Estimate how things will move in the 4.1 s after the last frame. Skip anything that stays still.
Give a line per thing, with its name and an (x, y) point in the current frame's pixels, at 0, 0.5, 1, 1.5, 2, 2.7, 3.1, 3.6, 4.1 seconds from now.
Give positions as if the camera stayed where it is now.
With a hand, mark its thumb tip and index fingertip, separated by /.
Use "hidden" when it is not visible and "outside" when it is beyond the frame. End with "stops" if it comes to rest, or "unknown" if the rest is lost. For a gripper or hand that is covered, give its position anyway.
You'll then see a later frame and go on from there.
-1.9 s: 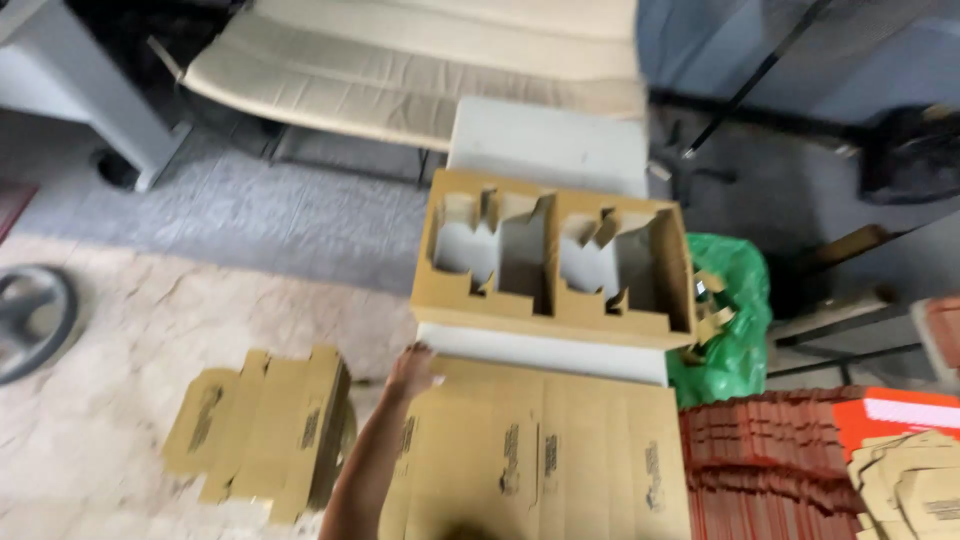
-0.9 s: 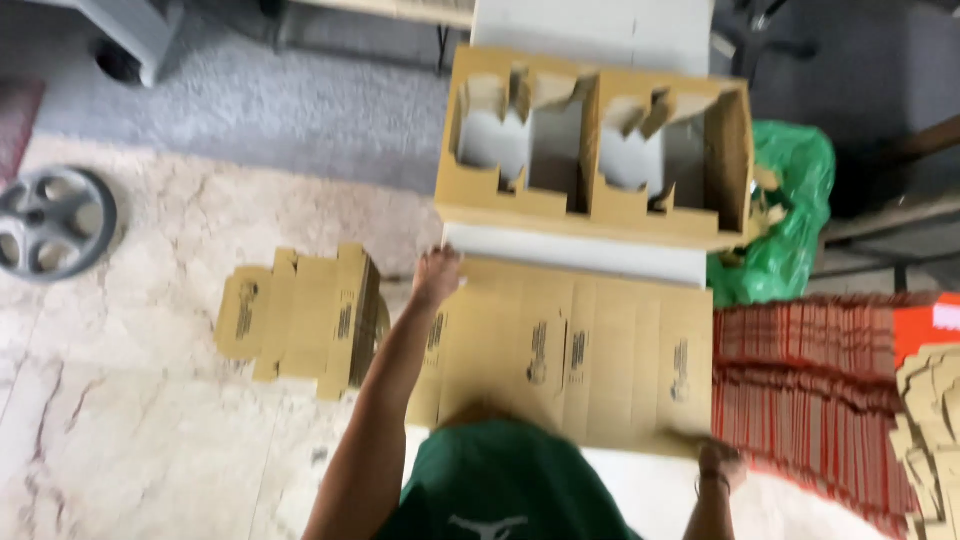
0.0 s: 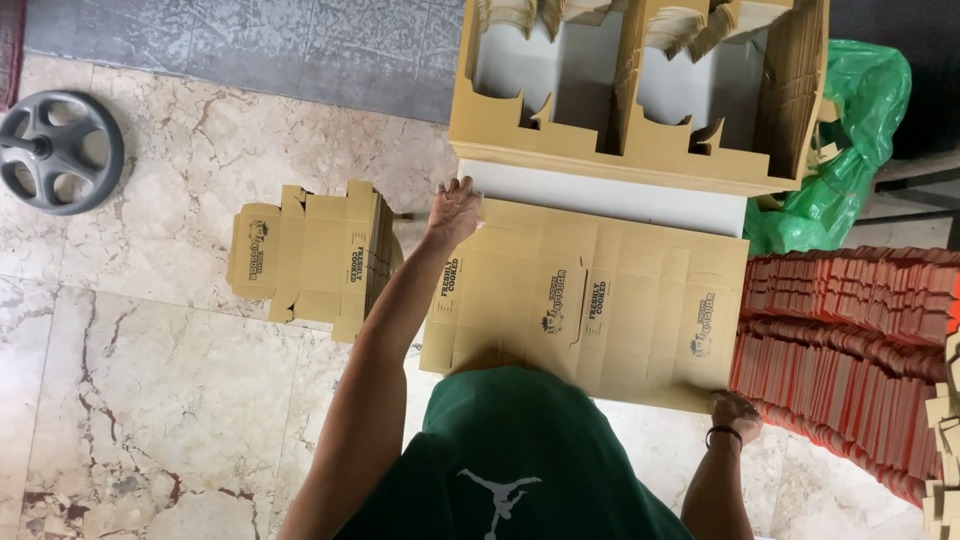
bunch of printed die-cut cardboard sheets: (583, 305) (583, 305) (583, 305) (583, 305) (595, 301) (593, 298) (592, 297) (597, 303) (646, 297)
left hand: (474, 216)/(476, 200) (468, 202)/(470, 200) (447, 275)/(453, 263) (449, 325)/(444, 321) (516, 357)/(491, 311) (491, 350)/(470, 311) (465, 347)/(439, 307) (555, 379)/(557, 327) (626, 420)/(645, 391)
right hand: (748, 400)/(751, 405) (723, 396)/(710, 391) (716, 398)/(715, 391) (725, 403)/(719, 391) (725, 391)/(723, 376) (731, 397)/(728, 381) (727, 392)/(727, 380) (724, 389)/(728, 382) (734, 375)/(753, 359)

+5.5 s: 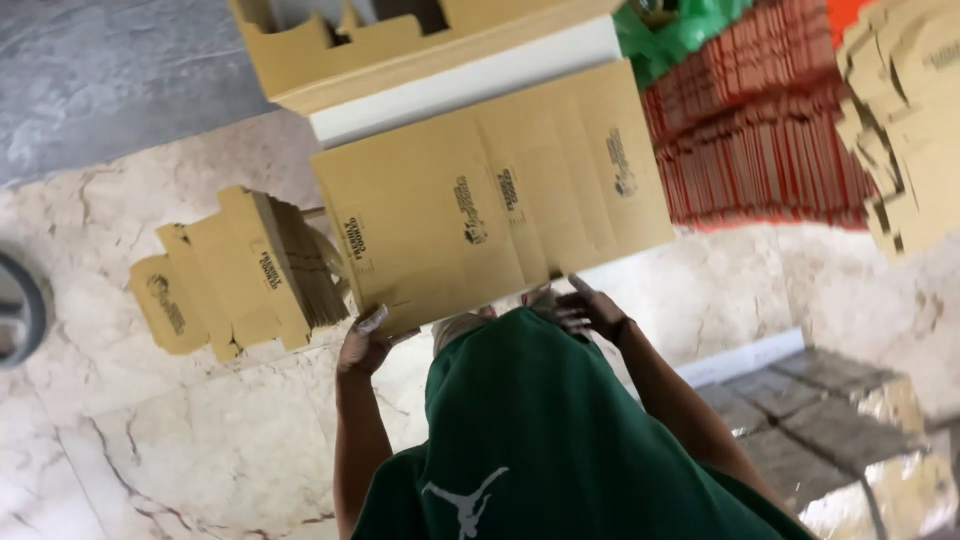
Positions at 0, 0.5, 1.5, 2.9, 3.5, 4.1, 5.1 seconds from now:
bunch of printed die-cut cardboard sheets: (495, 195) (502, 193) (499, 231) (502, 216) (512, 215) stops
left hand: (386, 304)/(387, 292) (367, 292)/(366, 270) (378, 352)/(359, 340) (597, 219)/(592, 165) (598, 212)/(609, 175) (523, 167)/(512, 129) (535, 245)/(587, 226)
right hand: (569, 274)/(555, 302) (626, 241)/(598, 243) (677, 250)/(657, 250) (653, 208)/(660, 213) (614, 121)/(631, 158) (666, 260)/(664, 276) (513, 308)/(514, 328)

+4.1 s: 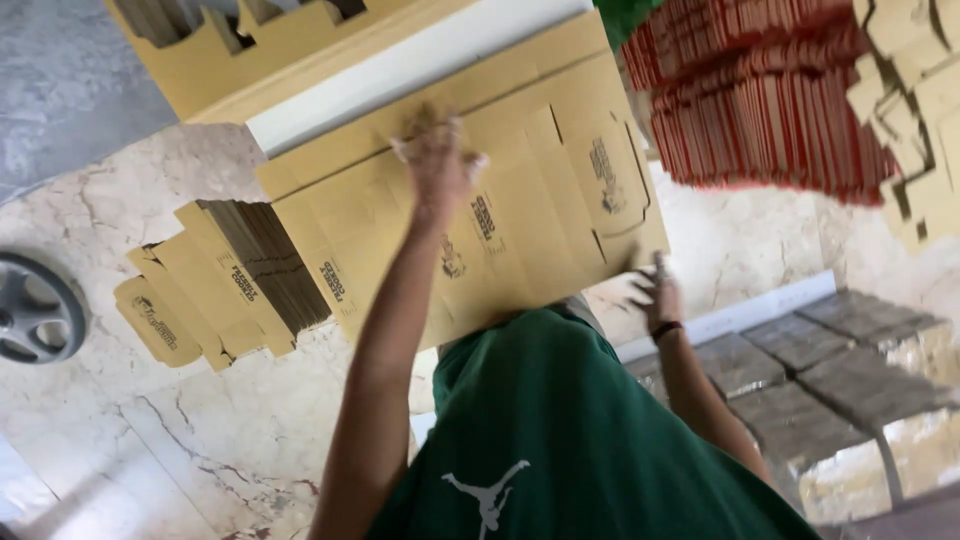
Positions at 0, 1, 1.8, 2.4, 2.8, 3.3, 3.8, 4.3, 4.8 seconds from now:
bunch of printed die-cut cardboard sheets: (473, 218) (483, 213) (504, 219) (507, 220) (511, 222) (510, 217) (501, 212) (498, 217) (493, 236)
left hand: (485, 161)/(467, 120) (508, 243)/(564, 218) (520, 263)/(569, 238) (561, 238)/(594, 204) (594, 248)/(610, 176) (587, 234)/(607, 183) (572, 223)/(602, 190) (338, 230)/(324, 197) (304, 248)/(315, 246)
right hand: (654, 251)/(658, 261) (494, 306)/(499, 323) (543, 294)/(538, 312) (591, 268)/(572, 273) (587, 258)/(586, 276) (598, 254)/(582, 260) (630, 243)/(625, 247) (483, 339)/(480, 332) (459, 348)/(452, 337)

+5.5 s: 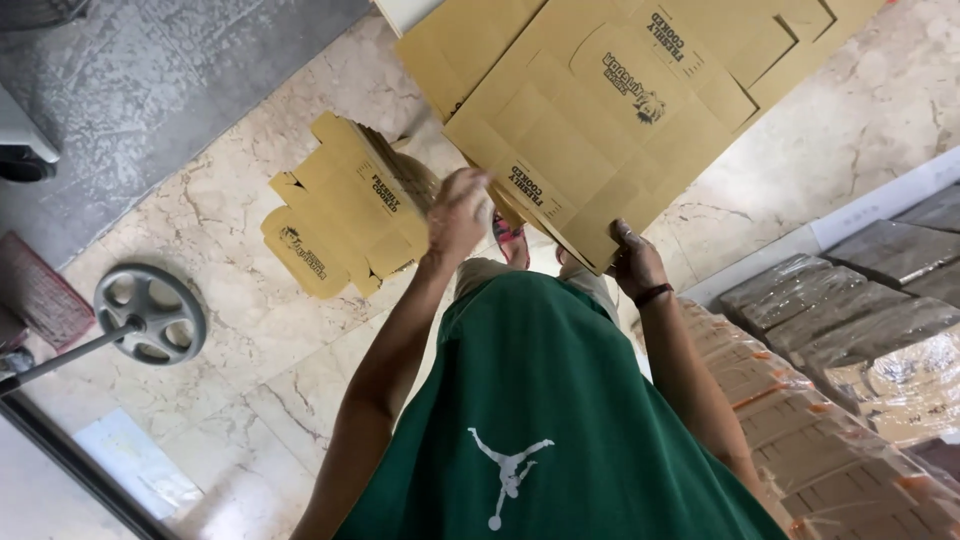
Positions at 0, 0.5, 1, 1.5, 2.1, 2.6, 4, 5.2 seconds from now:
bunch of printed die-cut cardboard sheets: (675, 37) (674, 41) (677, 44) (666, 59) (671, 54) (661, 62) (674, 26) (668, 35)
left hand: (482, 194)/(492, 167) (514, 202)/(527, 205) (505, 212)/(529, 205) (510, 208)/(515, 200) (505, 201)/(523, 203) (561, 219)/(597, 166) (621, 151)/(663, 90) (614, 141)/(670, 90)
right hand: (616, 221)/(609, 224) (614, 218)/(607, 227) (614, 217)/(607, 225) (591, 251)/(586, 251) (590, 244)/(590, 248) (584, 246)/(572, 259) (648, 176)/(638, 198) (665, 172)/(634, 187)

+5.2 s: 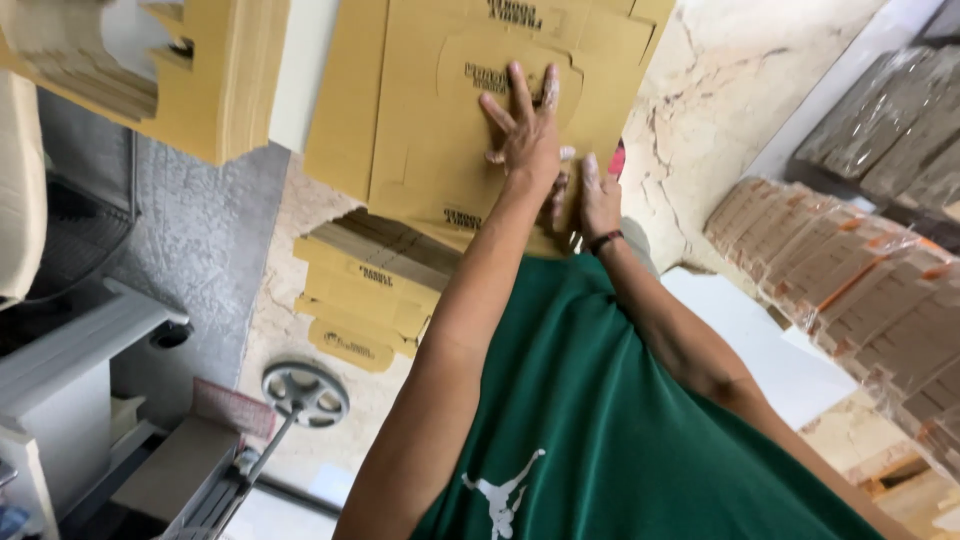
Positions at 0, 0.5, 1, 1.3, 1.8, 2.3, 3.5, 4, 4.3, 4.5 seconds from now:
bunch of printed die-cut cardboard sheets: (513, 15) (506, 2) outside outside (524, 14) outside outside outside outside (476, 49)
left hand: (524, 143)/(552, 60) (533, 145)/(542, 57) (523, 147)/(553, 74) (511, 122)/(513, 76) (411, 74)/(395, 57) outside outside outside (475, 177)/(461, 168) (517, 214)/(511, 190)
right hand: (586, 151)/(564, 179) (570, 166)/(589, 194) (592, 146)/(574, 177) (581, 151)/(586, 168) (570, 202)/(572, 190) (629, 176)/(632, 159) (662, 170)/(663, 161) (781, 92)/(783, 77) outside outside

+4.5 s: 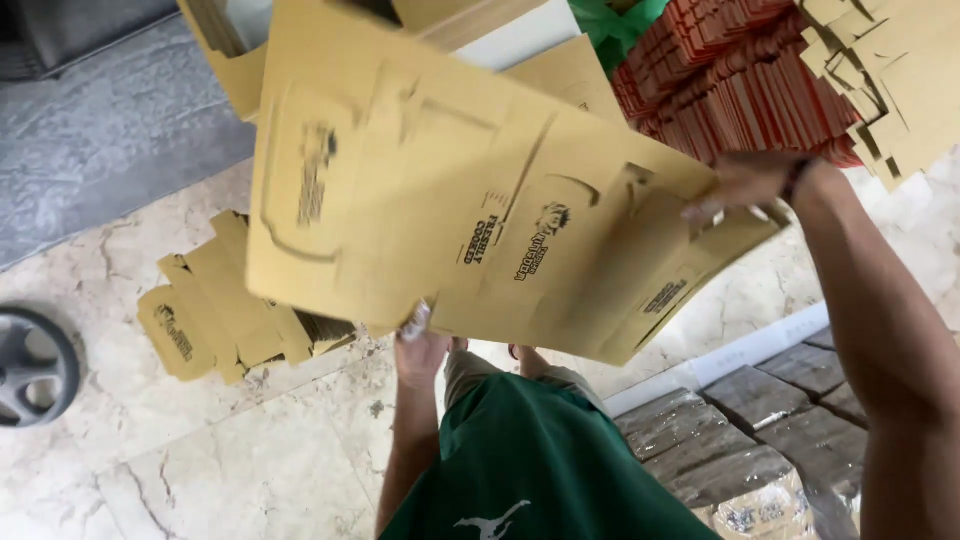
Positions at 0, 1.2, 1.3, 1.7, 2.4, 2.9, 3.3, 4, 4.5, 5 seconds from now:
bunch of printed die-cut cardboard sheets: (487, 218) (470, 228) (476, 228) (480, 212) (474, 215) (483, 209) (482, 221) (476, 215) (484, 209) (472, 217)
left hand: (439, 325)/(446, 307) (598, 225)/(606, 189) (604, 219)/(610, 175) (593, 210)/(608, 171) (628, 223)/(622, 184) (581, 219)/(607, 188) (557, 239)/(596, 197) (534, 242)/(577, 222) (555, 236)/(584, 227) (521, 238)/(572, 222)
right hand: (686, 225)/(682, 215) (601, 110)/(609, 109) (597, 111)/(609, 106) (627, 133)/(619, 127) (643, 236)/(663, 245) (661, 218)/(657, 244) (575, 260)/(574, 262) (568, 255)/(573, 270) (571, 248)/(573, 253) (566, 268)/(569, 285)

